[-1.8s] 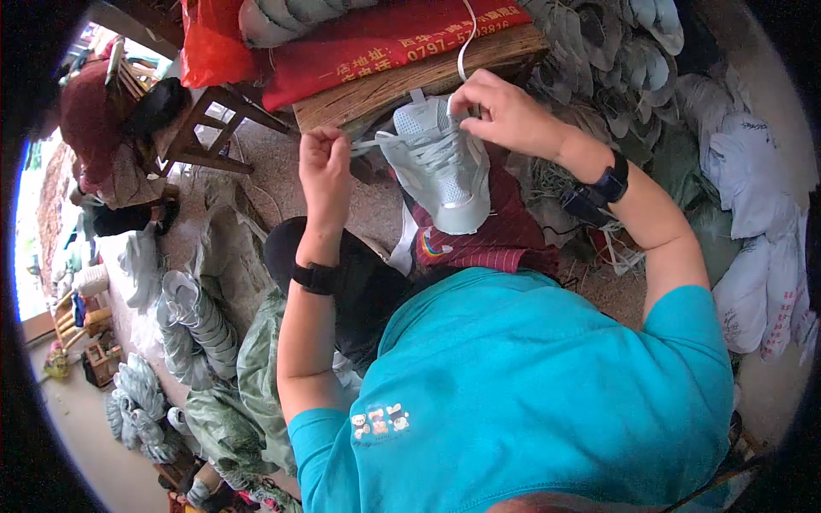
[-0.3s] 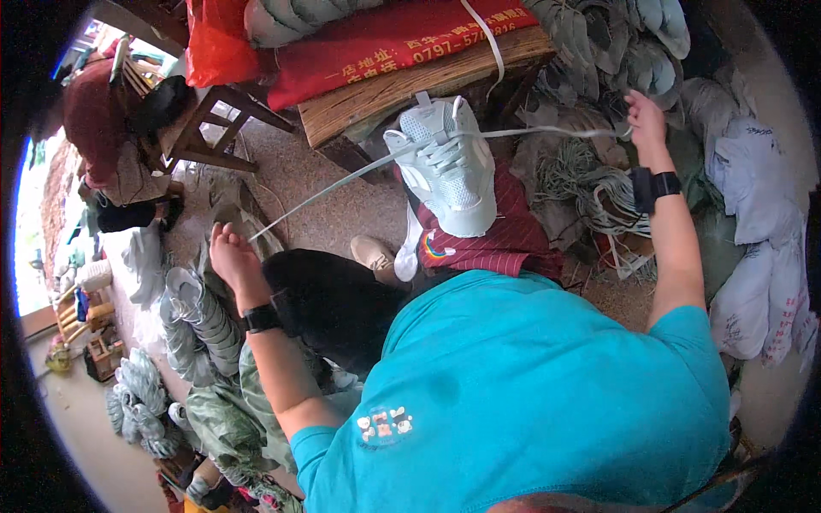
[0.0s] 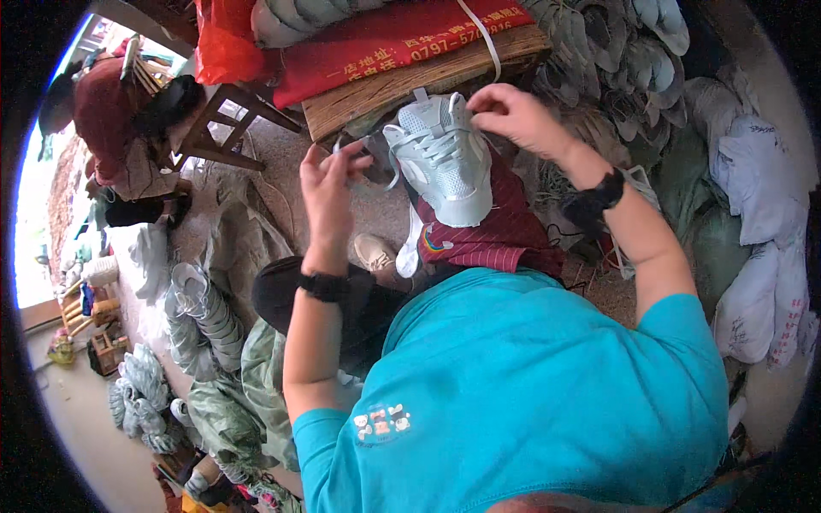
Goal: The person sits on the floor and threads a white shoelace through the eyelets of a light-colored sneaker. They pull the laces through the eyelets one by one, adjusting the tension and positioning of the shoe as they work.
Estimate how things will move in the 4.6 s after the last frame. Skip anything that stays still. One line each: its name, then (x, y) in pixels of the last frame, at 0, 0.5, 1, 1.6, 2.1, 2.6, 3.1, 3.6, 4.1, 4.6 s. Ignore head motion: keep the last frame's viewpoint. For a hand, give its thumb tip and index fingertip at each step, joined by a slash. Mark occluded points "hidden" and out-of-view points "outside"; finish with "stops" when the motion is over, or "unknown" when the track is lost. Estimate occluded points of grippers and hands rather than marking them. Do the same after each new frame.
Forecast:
pale flat shoelace: (436, 144) (436, 140) (439, 141) (439, 143) (437, 144) (444, 142) (437, 136) (395, 125) (434, 136) (438, 137)
left hand: (330, 155)/(324, 145) (397, 150)/(402, 154) (404, 146)/(403, 154) (403, 154)/(398, 142) (397, 121)/(405, 137) (432, 94)/(429, 94) (405, 63)/(409, 60) (341, 44)/(350, 44) (361, 144)/(361, 142) (392, 145)/(391, 146)
right hand: (484, 119)/(481, 110) (488, 121)/(484, 121) (600, 105)/(592, 102) (475, 119)/(473, 121) (466, 120)/(471, 112) (475, 119)/(462, 104) (459, 106)/(461, 96) (385, 101)/(379, 110) (484, 89)/(478, 87) (467, 106)/(461, 93)

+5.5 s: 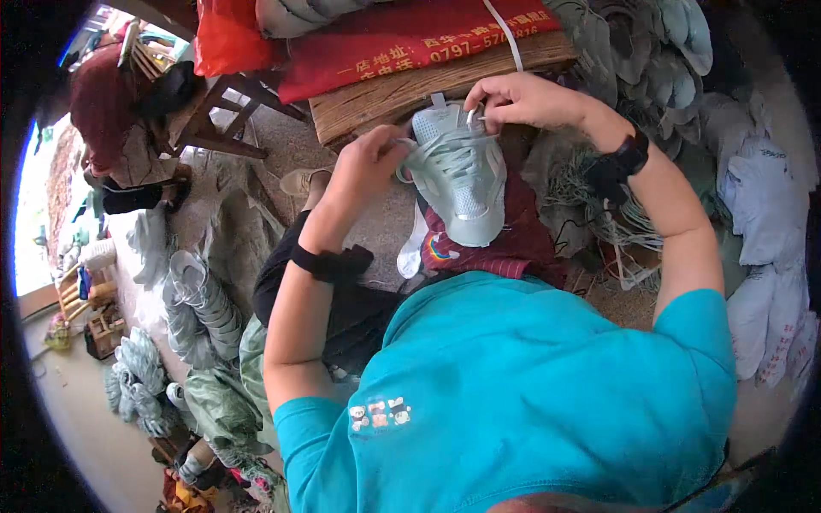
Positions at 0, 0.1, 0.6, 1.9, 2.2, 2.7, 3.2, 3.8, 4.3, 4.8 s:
pale mint sneaker upper: (459, 172) (460, 171) (464, 174) (454, 179) (492, 243) stops
pale flat shoelace: (450, 151) (452, 152) (461, 150) (426, 166) (448, 144) hidden hidden hidden hidden hidden
pale mint sneaker upper: (412, 251) (412, 251) (412, 251) (398, 214) (328, 182) (448, 153) (465, 173) (435, 158) (432, 162) (458, 158)
pale flat shoelace: hidden hidden hidden hidden hidden hidden hidden hidden (602, 189) (549, 189)
left hand: (402, 144)/(403, 132) (404, 144)/(400, 135) (442, 130)/(436, 129) (384, 234)/(387, 231) (366, 274)/(362, 257) (386, 150)/(357, 120) (434, 145)/(391, 120) (407, 133)/(371, 115) (404, 143)/(366, 123) (528, 216)/(517, 145)
right hand: (489, 118)/(471, 111) (485, 119)/(473, 109) (490, 119)/(480, 108) (414, 120)/(415, 127) (318, 198)/(327, 221) (482, 98)/(459, 100) (451, 120)/(446, 84) (578, 183)/(577, 178) (603, 180)/(607, 181) (557, 187)/(555, 184)

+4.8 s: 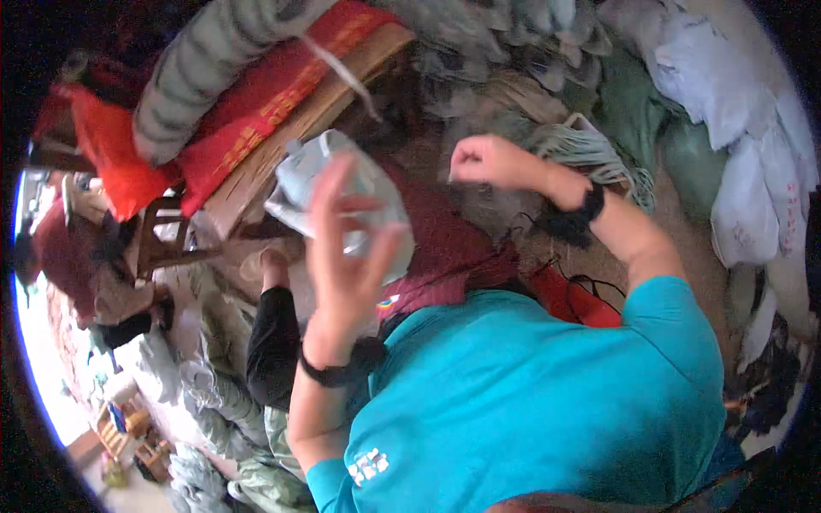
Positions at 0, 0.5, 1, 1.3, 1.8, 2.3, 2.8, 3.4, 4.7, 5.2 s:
pale flat shoelace: (450, 180) (417, 189) (354, 226) (347, 202) (347, 210) (348, 211) (346, 212) (324, 216) (427, 170) (349, 201)
left hand: (399, 230)/(349, 169) (347, 286)/(357, 285) (360, 236)/(359, 233) (351, 223)/(332, 207) (356, 227)/(337, 207) (359, 230)/(341, 210) (360, 227)/(335, 213) (302, 252)/(295, 237) (326, 223)/(321, 220) (324, 230)/(310, 212)
right hand: (456, 175)/(456, 172) (502, 80)/(507, 76) (359, 229)/(349, 222) (364, 198)/(364, 191) (359, 206)/(359, 199) (358, 204)/(359, 198) (355, 201)/(356, 193) (353, 200)/(355, 188) (565, 133)/(562, 132) (373, 182)/(374, 181)

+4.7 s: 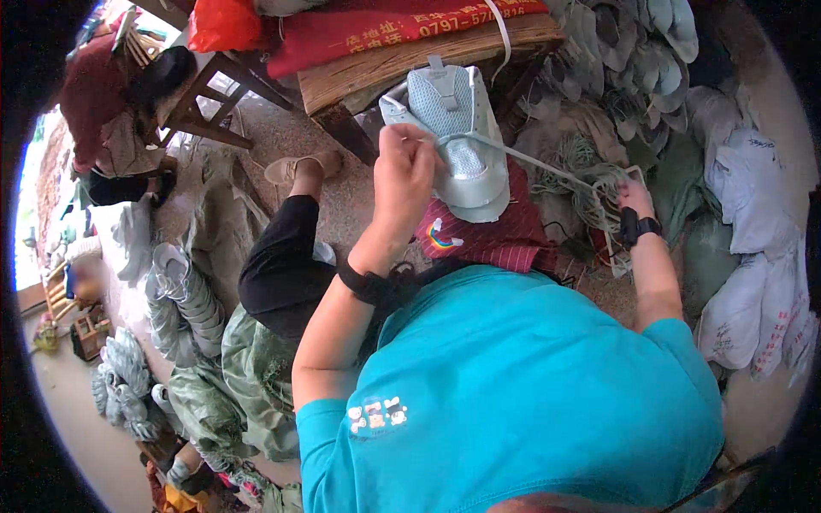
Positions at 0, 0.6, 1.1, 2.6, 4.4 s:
pale flat shoelace: (507, 150) (463, 136) (468, 137) (483, 140) (515, 91)
left hand: (427, 146)/(422, 142) (426, 151)/(423, 127) (429, 151)/(419, 138) (461, 119)/(458, 122) (509, 214)/(493, 261)
right hand: (620, 178)/(618, 176) (491, 131)/(488, 132) (490, 121)/(490, 128) (489, 134)/(480, 113) unknown

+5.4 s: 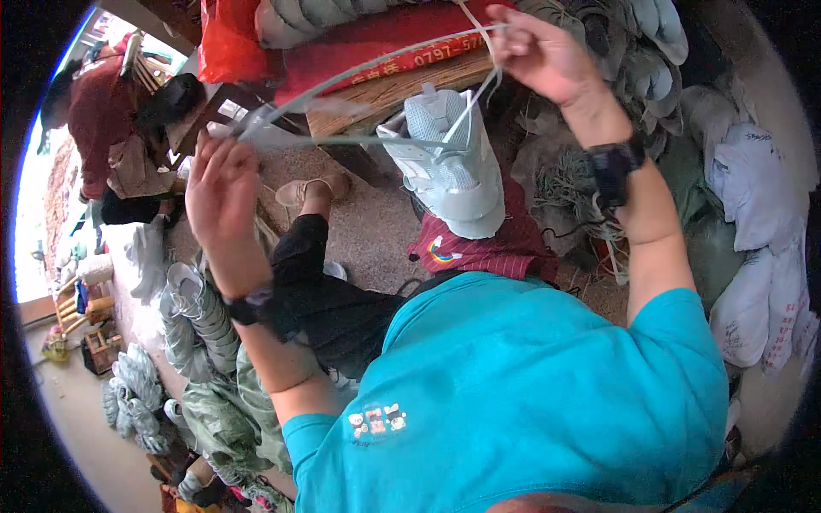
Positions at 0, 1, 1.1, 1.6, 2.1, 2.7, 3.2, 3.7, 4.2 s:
pale flat shoelace: (410, 139) (448, 152) (446, 151) (448, 154) (441, 158) (438, 163) (455, 151) (447, 150) (435, 159)
left hand: (199, 143)/(199, 147) (412, 162)/(420, 165) (415, 165)/(422, 174) (426, 158)/(426, 171) (417, 164)/(406, 154) (402, 93)/(410, 109) (412, 168)/(401, 160) (374, 134)/(387, 134) (390, 145)/(400, 136)
right hand: (512, 17)/(495, 14) (487, 132)/(481, 128) (486, 136)/(484, 136) (482, 143)/(490, 144) (480, 140)/(463, 112) (483, 154)/(486, 146) (570, 104)/(558, 104) (570, 98)/(560, 90) (508, 128)/(508, 121)

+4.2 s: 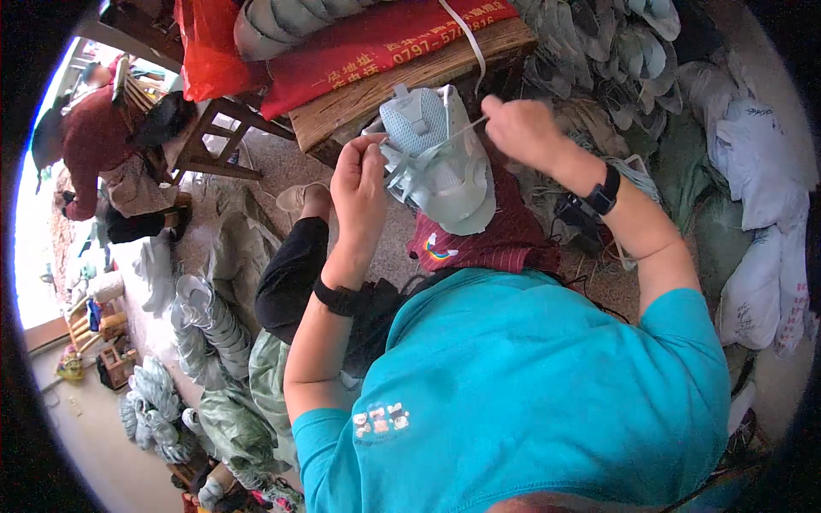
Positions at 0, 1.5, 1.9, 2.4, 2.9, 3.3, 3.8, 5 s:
pale mint sneaker upper: (435, 156) (447, 160) (448, 162) (431, 156) (433, 187) stops
pale flat shoelace: (423, 156) (448, 132) (454, 138) (414, 167) (401, 175) (402, 163) (426, 141) (430, 146)
left hand: (374, 147)/(385, 136) (443, 137)/(444, 126) (444, 140)/(448, 134) (374, 84)/(378, 85) (313, 82)/(323, 95) (309, 106)/(327, 115) (209, 230)/(209, 236) (396, 163)/(401, 172)
right hand: (497, 118)/(496, 111) (470, 139)/(476, 131) (472, 134)/(459, 110) (463, 131)/(458, 117) (384, 127)/(379, 136) (379, 110)/(351, 114) (597, 43)/(588, 38) (472, 121)/(473, 122)

